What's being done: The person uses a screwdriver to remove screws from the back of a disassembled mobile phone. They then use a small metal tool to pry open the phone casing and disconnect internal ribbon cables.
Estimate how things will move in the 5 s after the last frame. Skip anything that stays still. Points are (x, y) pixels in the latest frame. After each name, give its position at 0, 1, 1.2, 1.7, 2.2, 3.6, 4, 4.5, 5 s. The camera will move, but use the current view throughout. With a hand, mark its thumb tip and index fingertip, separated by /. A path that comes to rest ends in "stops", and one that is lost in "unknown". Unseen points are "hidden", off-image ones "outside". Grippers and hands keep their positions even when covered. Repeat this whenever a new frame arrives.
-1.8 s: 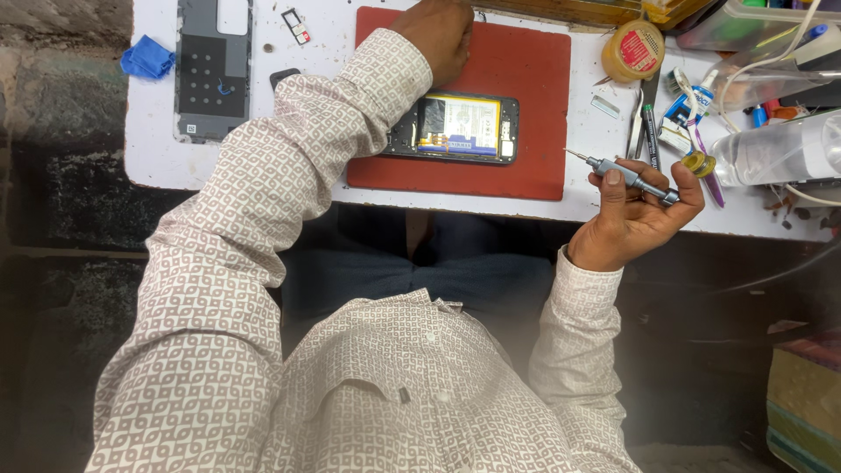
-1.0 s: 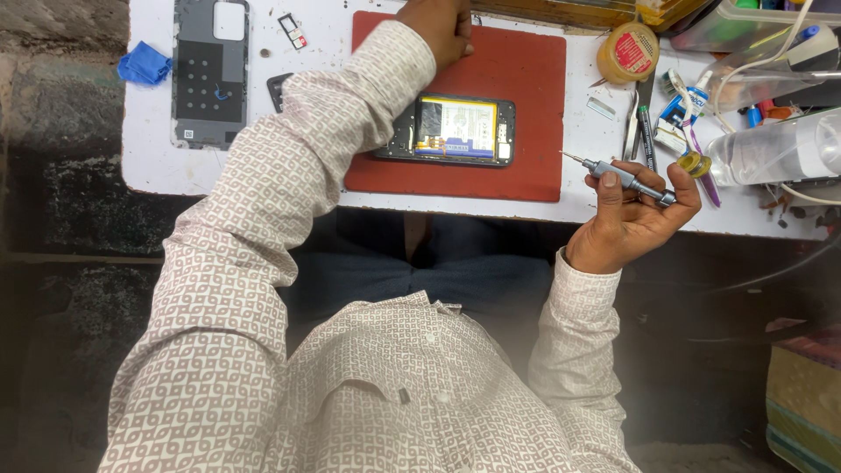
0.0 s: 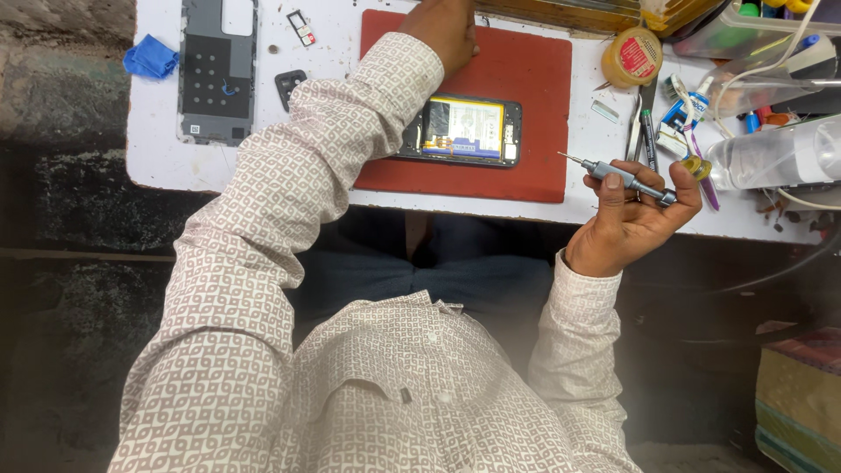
grey precision screwdriver: (626, 180) (475, 183) (462, 199) (469, 189) (464, 187) (411, 128) (408, 125) (390, 118) (386, 116)
left hand: (473, 43)/(461, 38) (393, 189)/(367, 183) (393, 194)/(370, 191) (397, 198)/(374, 197) (394, 198)/(373, 198) (324, 166)/(306, 155) stops
right hand: (609, 172)/(676, 168) (460, 195)/(532, 168) (451, 206)/(515, 178) (460, 197)/(521, 173) (458, 196)/(515, 171) (396, 143)/(432, 105) (393, 140)/(424, 101) (379, 135)/(385, 85) (369, 136)/(376, 89)

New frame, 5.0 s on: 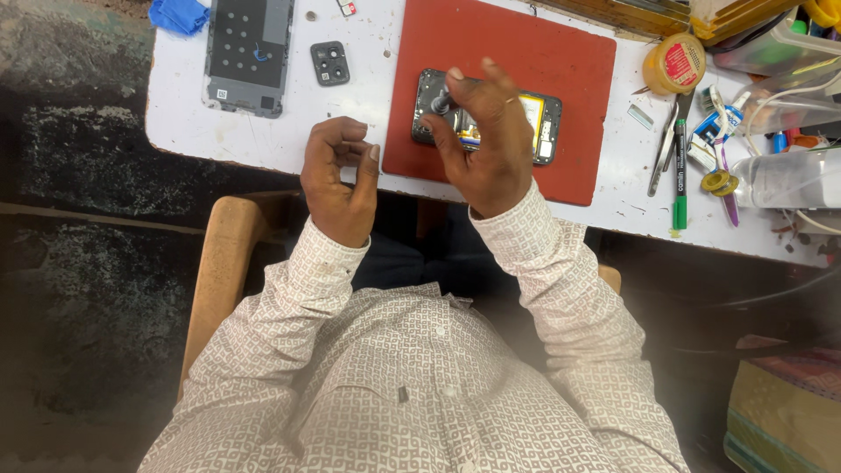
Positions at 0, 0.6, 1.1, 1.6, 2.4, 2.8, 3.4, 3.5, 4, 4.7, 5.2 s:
grey precision screwdriver: (442, 101) (440, 99) (441, 96) (439, 103) (615, 153) stops
opened phone with exposed battery: (486, 117) (486, 117) (486, 117) (486, 117) (486, 117) (486, 117) (489, 123) (487, 123) (510, 131) (503, 129) (502, 127)
small flat metal blade: (640, 116) (640, 116) (640, 116) (640, 116) (640, 116) (640, 116) (647, 103) (652, 102) (581, 104) (548, 87) (538, 87)
left hand: (374, 148)/(359, 131) (375, 148)/(360, 132) (377, 150)/(363, 133) (386, 150)/(372, 131) (457, 161)/(468, 73) (453, 171)/(467, 81) (450, 173)/(463, 75) (451, 173)/(458, 67) (482, 191)/(470, 98) (456, 171)/(449, 75) (452, 165)/(444, 77)
right hand: (424, 120)/(450, 72) (428, 125)/(456, 71) (432, 120)/(451, 71) (430, 124)/(456, 76) (612, 159)/(634, 170) (657, 147)/(662, 142) (664, 127)/(657, 114) (666, 123)/(660, 107) (581, 112)/(582, 103) (548, 80)/(548, 69) (538, 77)/(539, 66)

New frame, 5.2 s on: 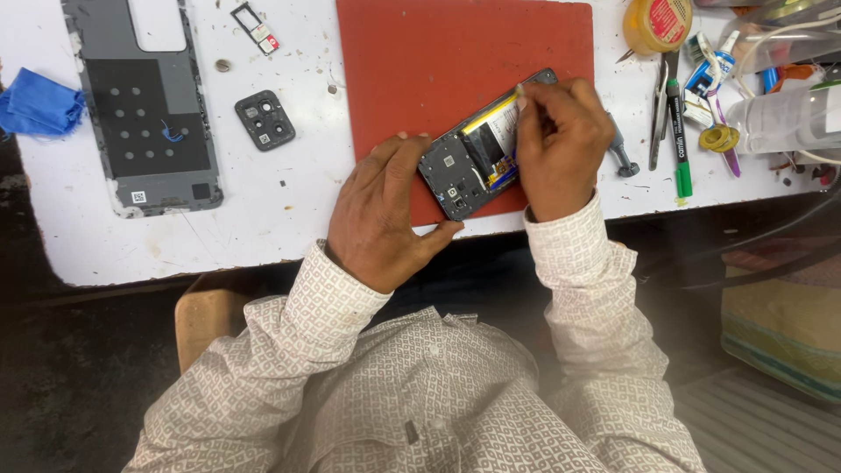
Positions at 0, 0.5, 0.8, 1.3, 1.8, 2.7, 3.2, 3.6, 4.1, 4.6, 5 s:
small flat metal blade: (519, 89) (507, 96) (507, 96) (520, 84) (531, 83) (503, 95) (523, 80) (482, 107) (454, 133) (467, 118) (432, 142)
right hand: (531, 97)/(530, 84) (523, 101)/(522, 90) (524, 96)/(524, 83) (526, 95)/(524, 87) (521, 94)/(524, 96) (525, 100)/(523, 90) (526, 92)/(526, 84) (503, 105)/(503, 98) (475, 128)/(472, 119) (467, 140)/(461, 126) (462, 153)/(450, 140)

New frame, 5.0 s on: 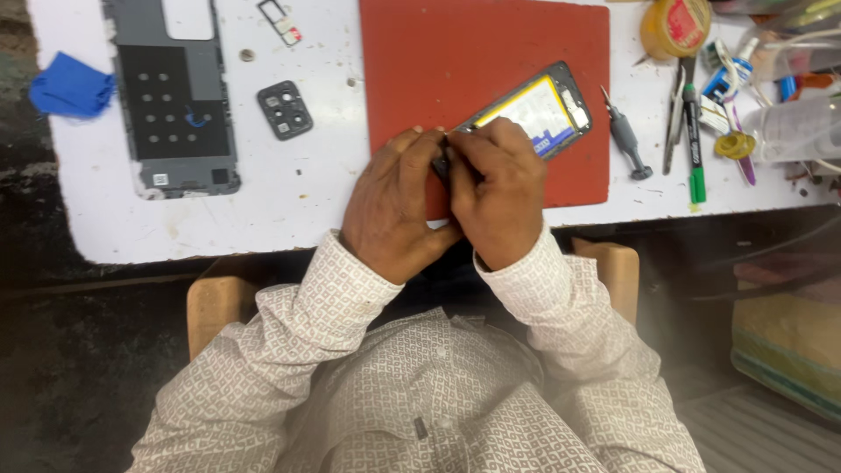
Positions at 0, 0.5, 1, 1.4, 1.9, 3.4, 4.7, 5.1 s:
small flat metal blade: (447, 137) (506, 99) (442, 136) (454, 133) (430, 149) (443, 141) (486, 108) (457, 133)
left hand: (463, 220)/(437, 131) (467, 220)/(438, 134) (461, 214)/(437, 133) (452, 214)/(426, 135) (443, 206)/(420, 136) (450, 210)/(423, 141) (457, 216)/(421, 143) (465, 215)/(423, 146)
right hand: (477, 146)/(466, 132) (526, 105)/(526, 99) (460, 160)/(454, 148) (462, 146)/(459, 133) (454, 151)/(449, 139) (464, 143)/(458, 132) (479, 129)/(473, 118) (483, 123)/(479, 112)

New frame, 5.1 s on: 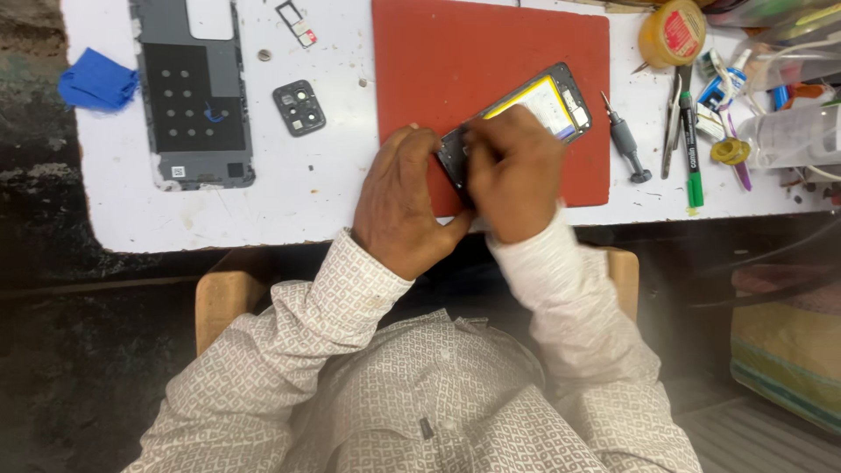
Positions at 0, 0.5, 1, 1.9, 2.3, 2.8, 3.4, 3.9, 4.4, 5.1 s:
small flat metal blade: (467, 129) (470, 123) (449, 137) hidden hidden (618, 106) hidden hidden hidden hidden
left hand: (474, 208)/(436, 138) (462, 212)/(433, 138) (452, 205)/(433, 136) (458, 206)/(436, 143) (472, 211)/(437, 143) (456, 177)/(440, 143) (457, 167)/(438, 167) (467, 170)/(445, 167) (464, 164)/(448, 164) (511, 266)/(485, 266)
right hand: (492, 119)/(489, 109) (472, 147)/(465, 135) (469, 144)/(461, 130) (462, 155)/(447, 142) (476, 155)/(449, 143) (619, 108)/(620, 106) (606, 129)/(618, 93) (585, 133)/(585, 126) (529, 149)/(530, 144) (524, 140)/(526, 136)

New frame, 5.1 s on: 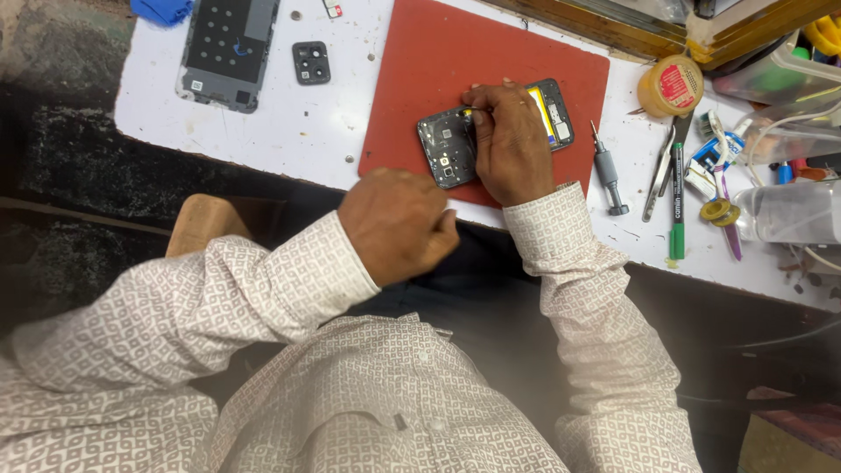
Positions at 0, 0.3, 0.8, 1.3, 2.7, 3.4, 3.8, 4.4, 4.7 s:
opened phone with exposed battery: (494, 133) (494, 133) (494, 95) (499, 57) (486, 54) (485, 52) (490, 59) (495, 63) (500, 67)
left hand: (445, 220)/(421, 212) (443, 212)/(403, 127) (447, 142)/(460, 23) outside outside outside outside outside outside
right hand: (479, 106)/(480, 100) (514, 92)/(514, 86) (610, 82)/(609, 80) (603, 76)/(604, 75) outside outside outside outside (543, 28)/(552, 34)

